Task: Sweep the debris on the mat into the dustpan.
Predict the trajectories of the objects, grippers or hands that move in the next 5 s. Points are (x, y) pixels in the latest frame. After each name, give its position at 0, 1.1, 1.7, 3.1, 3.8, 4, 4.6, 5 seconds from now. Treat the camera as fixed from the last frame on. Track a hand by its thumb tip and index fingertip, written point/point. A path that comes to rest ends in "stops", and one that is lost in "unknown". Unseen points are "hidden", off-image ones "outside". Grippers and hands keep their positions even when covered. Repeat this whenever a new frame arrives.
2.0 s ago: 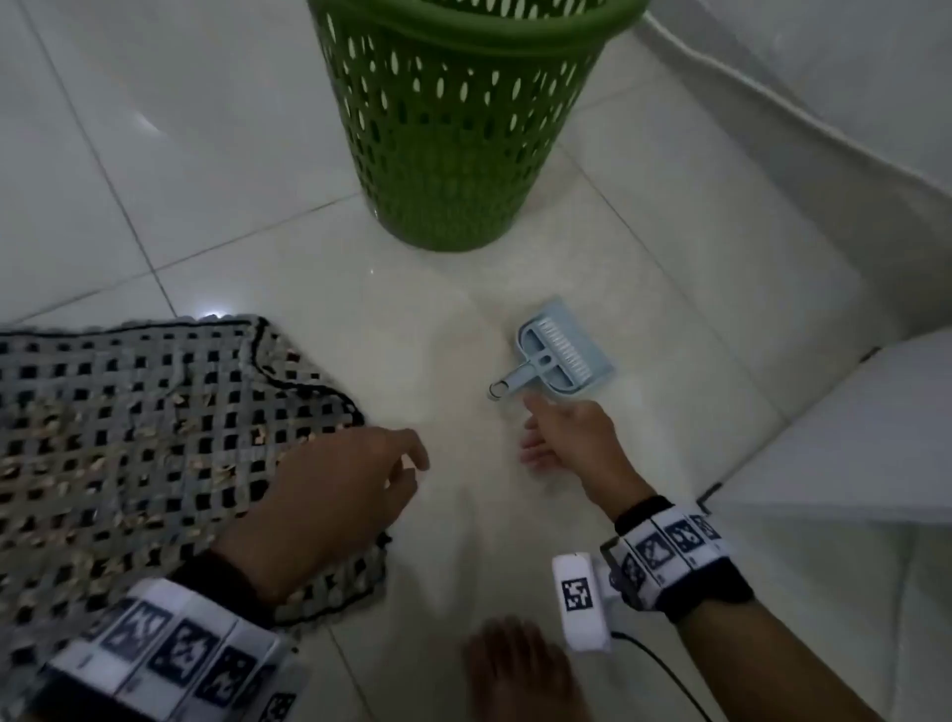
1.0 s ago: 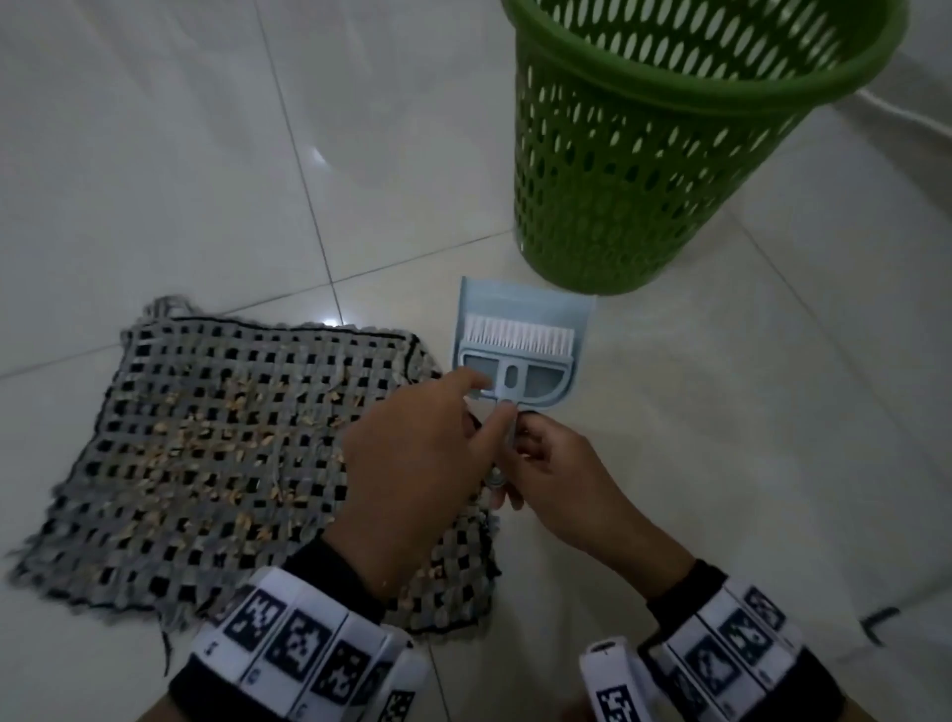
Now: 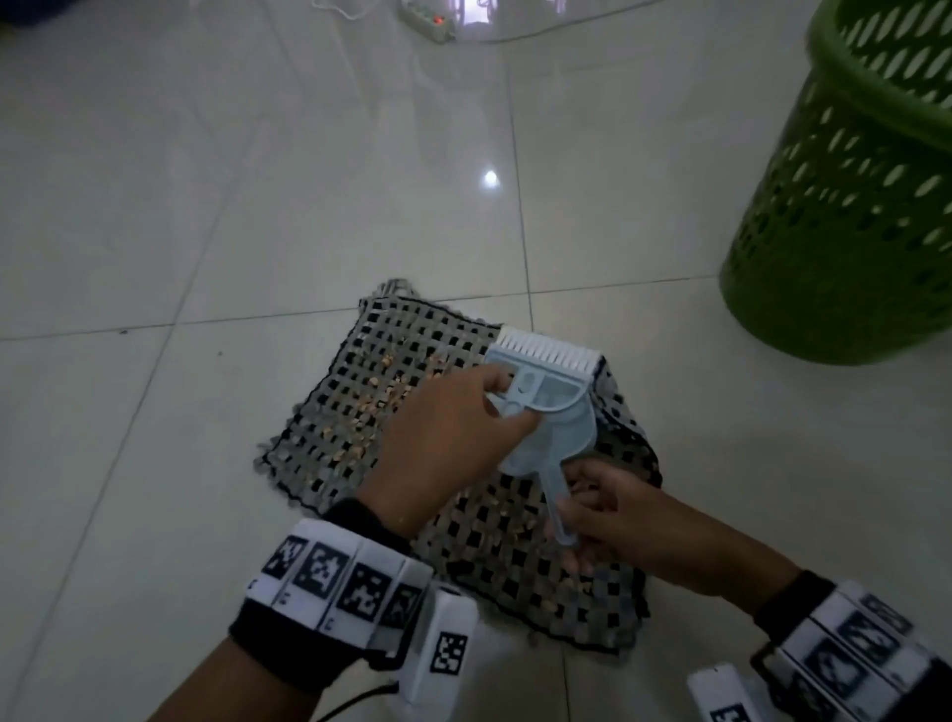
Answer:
light blue dustpan: (553, 435) (415, 428) (423, 438) (437, 443) (442, 446) stops
small light blue hand brush: (538, 375) (321, 324) (341, 347) (384, 390) (327, 370) (350, 380) (364, 380) (399, 388)
orange-brown crumbs: (384, 405) (384, 405) (384, 405) (422, 411) (401, 438) (408, 437) (414, 438) (424, 429)
left hand: (541, 407)/(519, 400) (328, 321)/(313, 340) (341, 341)/(333, 354) (377, 384)/(372, 401) (311, 364)/(312, 376) (348, 374)/(345, 382) (358, 374)/(351, 375) (400, 385)/(395, 394)
right hand: (555, 500)/(542, 483) (453, 456)/(456, 448) (459, 468)/(460, 457) (468, 471)/(485, 488) (475, 474)/(490, 486) (477, 473)/(490, 483) (480, 470)/(498, 487) (474, 485)/(495, 507)

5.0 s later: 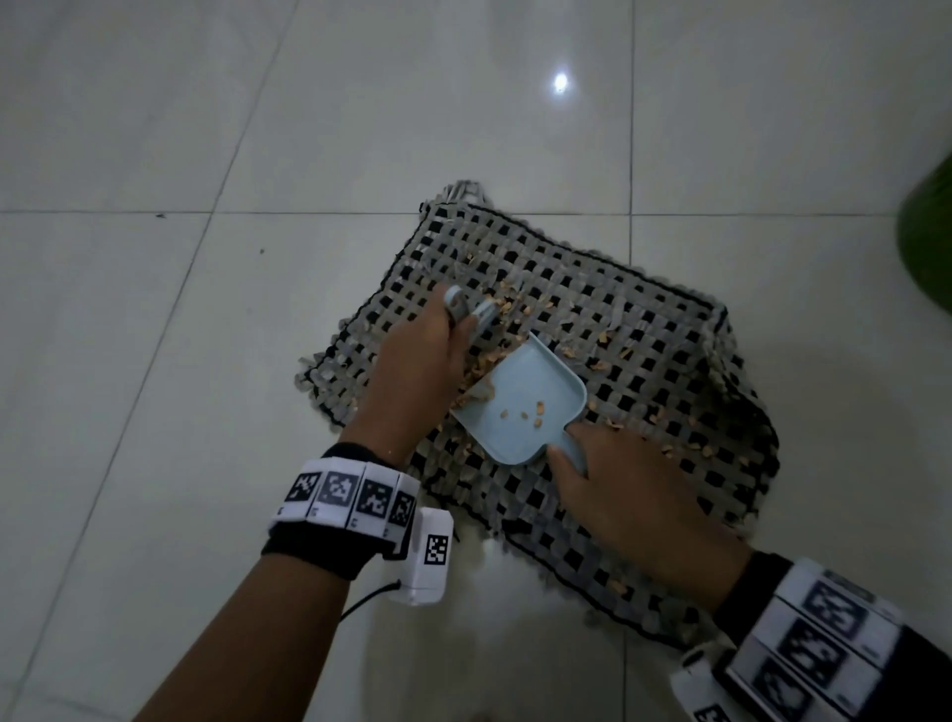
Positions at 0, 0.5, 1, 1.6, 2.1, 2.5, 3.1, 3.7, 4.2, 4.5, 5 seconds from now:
light blue dustpan: (521, 402) (513, 406) (520, 405) (536, 417) (546, 423) (546, 422) (554, 422) (557, 425) (569, 430) (566, 427) (578, 436)
small light blue hand brush: (474, 317) (492, 263) (490, 268) (547, 284) (530, 287) (507, 286) (501, 347) (523, 348) (552, 374) (552, 370) (568, 391)
orange-brown crumbs: (483, 365) (486, 363) (488, 367) (495, 365) (494, 369) (481, 376) (516, 376) (523, 395) (554, 415) (582, 445) (587, 441)
left hand: (471, 312)/(464, 322) (472, 258)/(471, 262) (464, 259)/(476, 262) (521, 266)/(536, 273) (495, 262)/(515, 272) (482, 272)/(489, 271) (501, 345)/(493, 362) (531, 346)/(518, 376) (562, 381)/(553, 377) (551, 376)/(556, 358) (576, 395)/(576, 379)
right hand: (548, 442)/(568, 470) (530, 450)/(521, 457) (540, 444)/(527, 440) (555, 459)/(560, 487) (563, 466)/(556, 473) (568, 465)/(568, 484) (583, 449)/(585, 468) (589, 454)/(600, 486) (590, 456)/(594, 478) (592, 455)/(585, 467) (589, 456)/(585, 469)

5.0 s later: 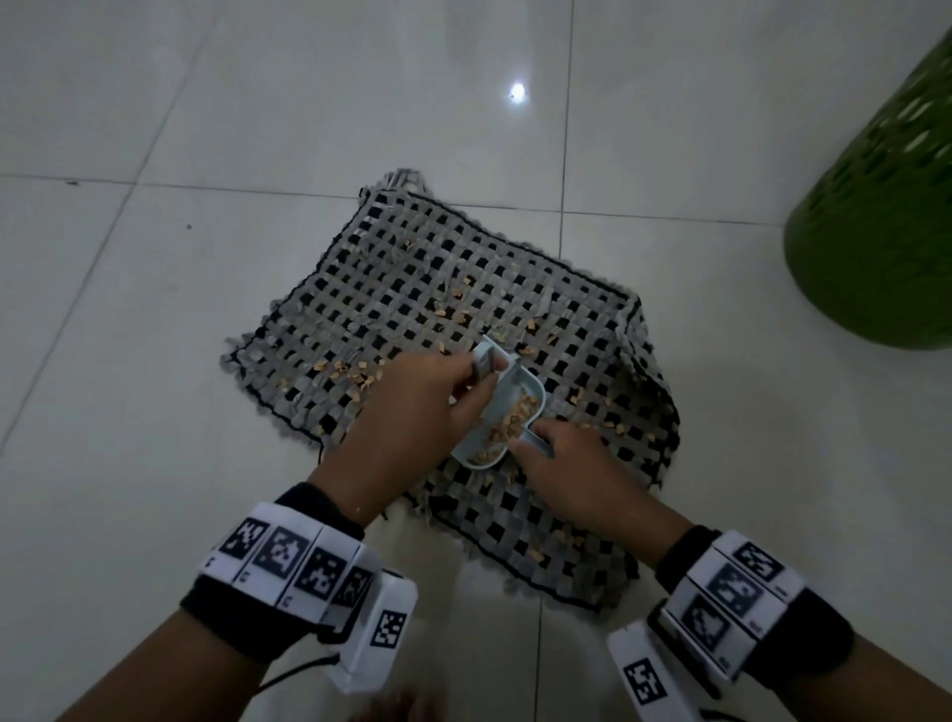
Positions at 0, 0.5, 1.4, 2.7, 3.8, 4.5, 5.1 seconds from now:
light blue dustpan: (503, 414) (490, 405) (422, 308) (431, 323) (441, 332) stops
small light blue hand brush: (489, 368) (470, 340) (393, 219) (383, 231) (360, 260) (383, 266) (394, 247)
orange-brown crumbs: (513, 421) (503, 424) (440, 329) (449, 345) (462, 351) stops
left hand: (495, 370)/(499, 357) (478, 339)/(487, 330) (385, 205)/(391, 205) (365, 205)/(381, 205) (365, 254)/(371, 253) (387, 249)/(389, 244) (352, 231)/(383, 223)
right hand: (512, 432)/(509, 446) (507, 435)/(502, 448) (438, 338)/(444, 366) (445, 355)/(453, 381) (460, 356)/(463, 375) (463, 358)/(466, 377) (462, 361)/(471, 381)

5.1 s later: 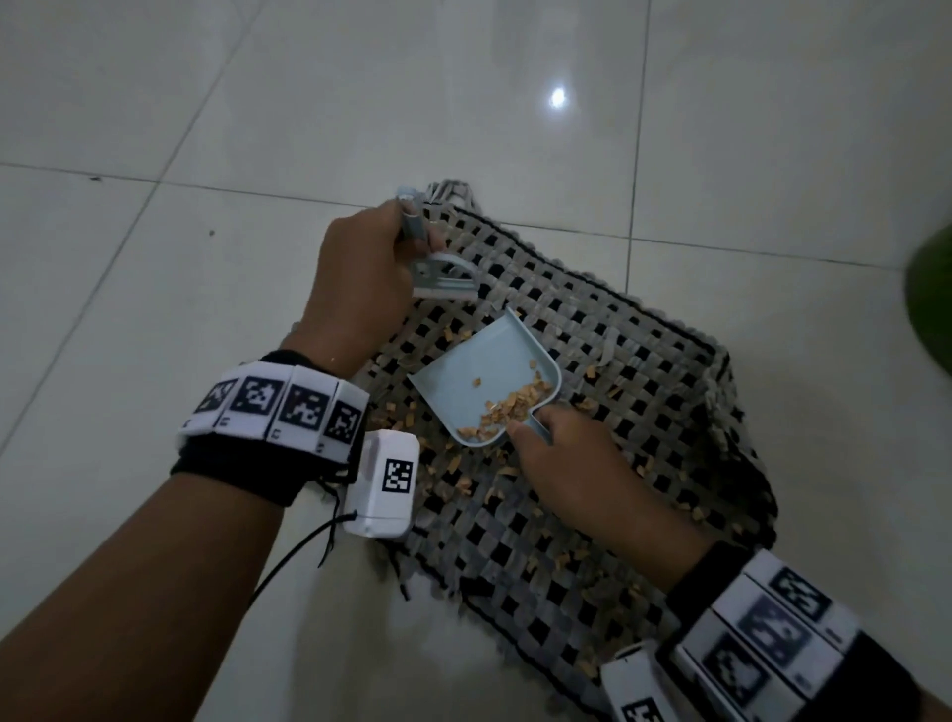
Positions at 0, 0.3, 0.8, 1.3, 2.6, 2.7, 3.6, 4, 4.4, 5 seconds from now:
light blue dustpan: (488, 381) (488, 380) (491, 382) (492, 386) (506, 404) (505, 410) (511, 424) stops
small light blue hand brush: (439, 274) (436, 282) (455, 315) (448, 313) (478, 343) (469, 331) (506, 294) (499, 276) (518, 253) (478, 307)
orange-brown crumbs: (510, 408) (510, 407) (510, 409) (510, 414) (524, 436) (524, 441) (524, 457) stops
left hand: (392, 254)/(428, 245) (401, 269)/(431, 262) (422, 292)/(440, 279) (419, 294)/(435, 282) (443, 322)/(464, 323) (437, 311)/(455, 302) (477, 285)/(506, 279) (461, 258)/(498, 259) (498, 245)/(524, 243) (437, 271)/(473, 269)
right hand: (510, 416)/(517, 435) (508, 416)/(514, 438) (509, 417)/(518, 448) (508, 423)/(518, 455) (524, 445)/(534, 478) (524, 449)/(529, 476) (529, 466)/(520, 480) (530, 467)/(527, 495) (530, 467)/(529, 499) (531, 469)/(537, 508)

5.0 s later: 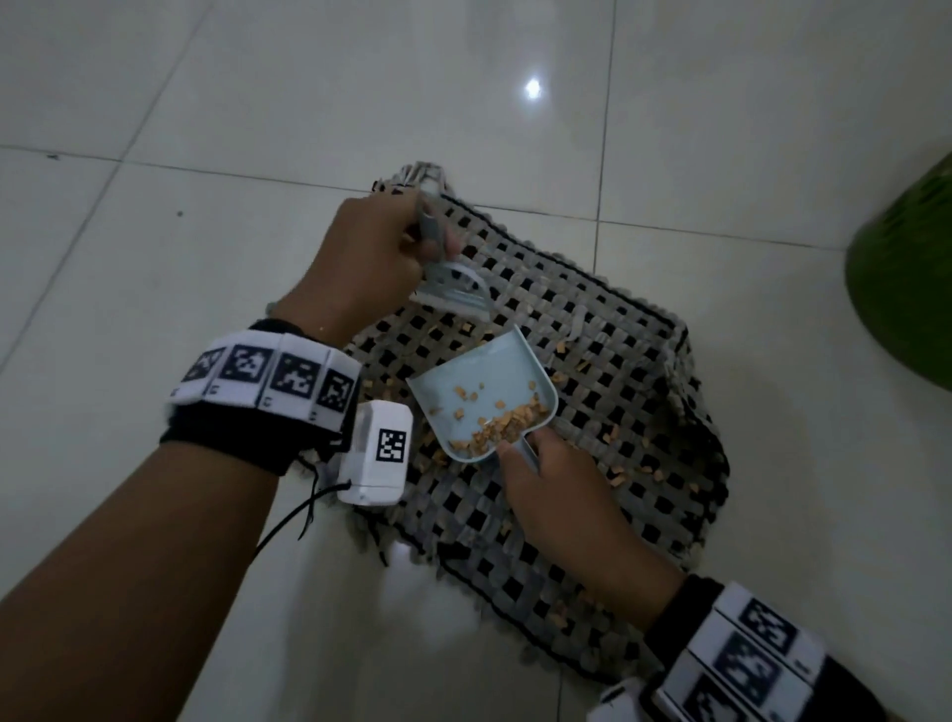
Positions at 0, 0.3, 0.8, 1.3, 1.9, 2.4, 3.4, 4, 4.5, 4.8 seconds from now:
light blue dustpan: (485, 396) (484, 395) (492, 409) (495, 418) (507, 442) (508, 443) stops
small light blue hand brush: (451, 284) (445, 277) (478, 332) (455, 294) (482, 351) (491, 346) (434, 277) (532, 310) (494, 326) (501, 335)
orange-brown crumbs: (503, 426) (502, 426) (507, 442) (512, 450) (523, 474) (527, 476) stops
left hand: (410, 249)/(445, 247) (419, 265)/(442, 261) (449, 304)/(468, 297) (441, 283)/(454, 270) (461, 343)/(483, 335) (460, 330)/(492, 330) (434, 275)/(443, 277) (514, 302)/(533, 290) (470, 310)/(493, 306) (488, 330)/(501, 317)
right hand: (502, 438)/(509, 474) (502, 437)/(499, 452) (509, 451)/(511, 483) (514, 458)/(517, 487) (526, 482)/(536, 523) (527, 483)/(544, 526) (528, 485)/(529, 514) (525, 490)/(525, 513) (528, 488)/(531, 522) (530, 490)/(531, 522)

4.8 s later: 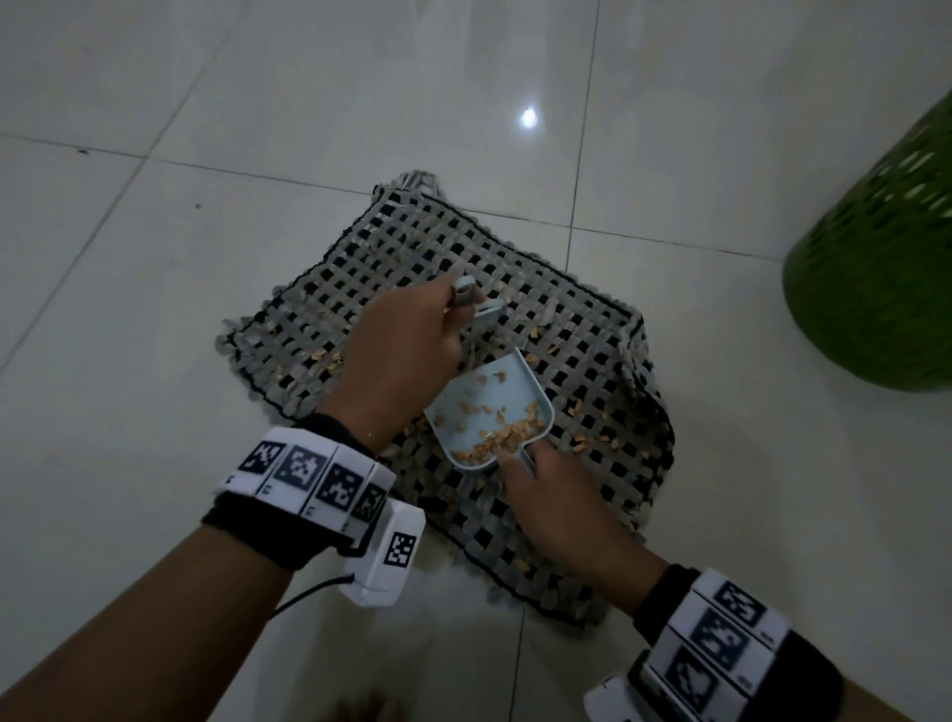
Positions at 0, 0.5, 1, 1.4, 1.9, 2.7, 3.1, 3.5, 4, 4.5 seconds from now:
light blue dustpan: (488, 411) (497, 342) (505, 338) (508, 342) (517, 343) (385, 430) (393, 430) (407, 418) (410, 418) (418, 420)
small light blue hand brush: (479, 310) (467, 241) (499, 278) (501, 267) (518, 289) (271, 315) (273, 324) (262, 316) (280, 308) (323, 324)
orange-brown crumbs: (503, 438) (505, 371) (512, 365) (513, 367) (514, 368) (411, 450) (418, 447) (435, 434) (438, 435) (444, 437)
left hand: (468, 305)/(480, 296) (459, 216)/(466, 212) (486, 250)/(479, 268) (480, 258)/(489, 263) (504, 293)/(512, 296) (234, 290)/(247, 281) (277, 324)/(267, 368) (267, 313)/(264, 360) (290, 304)/(294, 349) (335, 321)/(326, 365)
right hand: (500, 447)/(502, 478) (504, 380)/(501, 404) (509, 370)/(509, 397) (508, 375)/(507, 406) (511, 375)/(508, 400) (417, 461)/(419, 475) (421, 458)/(421, 461) (440, 444)/(446, 462) (443, 443)/(451, 464) (447, 446)/(459, 468)

